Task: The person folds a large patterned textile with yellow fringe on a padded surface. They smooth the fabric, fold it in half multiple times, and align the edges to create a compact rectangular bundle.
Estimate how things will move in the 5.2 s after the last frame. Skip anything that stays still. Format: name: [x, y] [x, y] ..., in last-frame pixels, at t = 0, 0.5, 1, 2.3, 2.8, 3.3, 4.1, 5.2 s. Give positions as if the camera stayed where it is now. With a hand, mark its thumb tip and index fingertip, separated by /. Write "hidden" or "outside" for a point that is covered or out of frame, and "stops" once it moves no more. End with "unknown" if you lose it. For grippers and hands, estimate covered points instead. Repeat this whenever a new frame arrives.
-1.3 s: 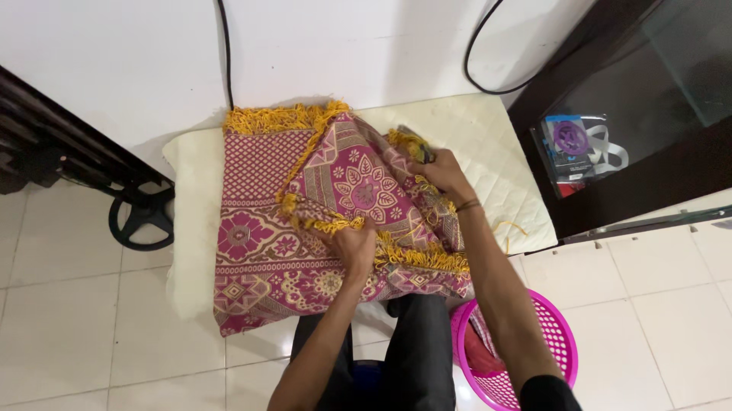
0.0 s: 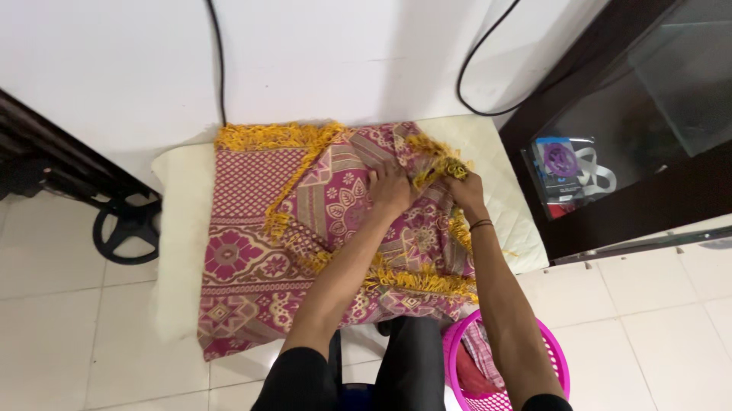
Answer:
left hand: [420, 188]/[401, 167] [423, 168]/[410, 144] [454, 189]/[438, 175] [456, 186]/[434, 163] [424, 149]/[418, 117] [421, 147]/[419, 128] [425, 131]/[426, 104] [432, 130]/[431, 125]
right hand: [443, 177]/[445, 175] [436, 216]/[457, 225] [458, 253]/[473, 245] [438, 310]/[443, 291] [454, 205]/[479, 188] [455, 205]/[459, 195] [449, 202]/[451, 200] [458, 232]/[475, 223]

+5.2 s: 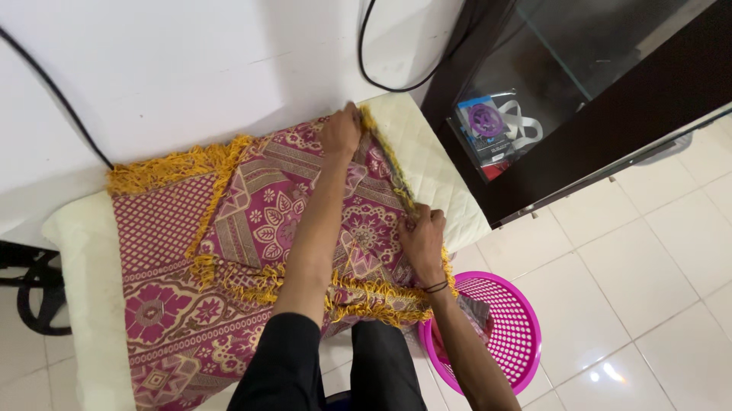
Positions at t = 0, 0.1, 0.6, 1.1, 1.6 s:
left hand: [355, 119]/[353, 114] [369, 115]/[365, 102] [354, 241]/[352, 227] [271, 247]/[210, 251] [378, 129]/[366, 97]
right hand: [403, 219]/[418, 205] [400, 220]/[415, 206] [384, 313]/[391, 277] [402, 292]/[403, 273] [409, 291]/[425, 265]

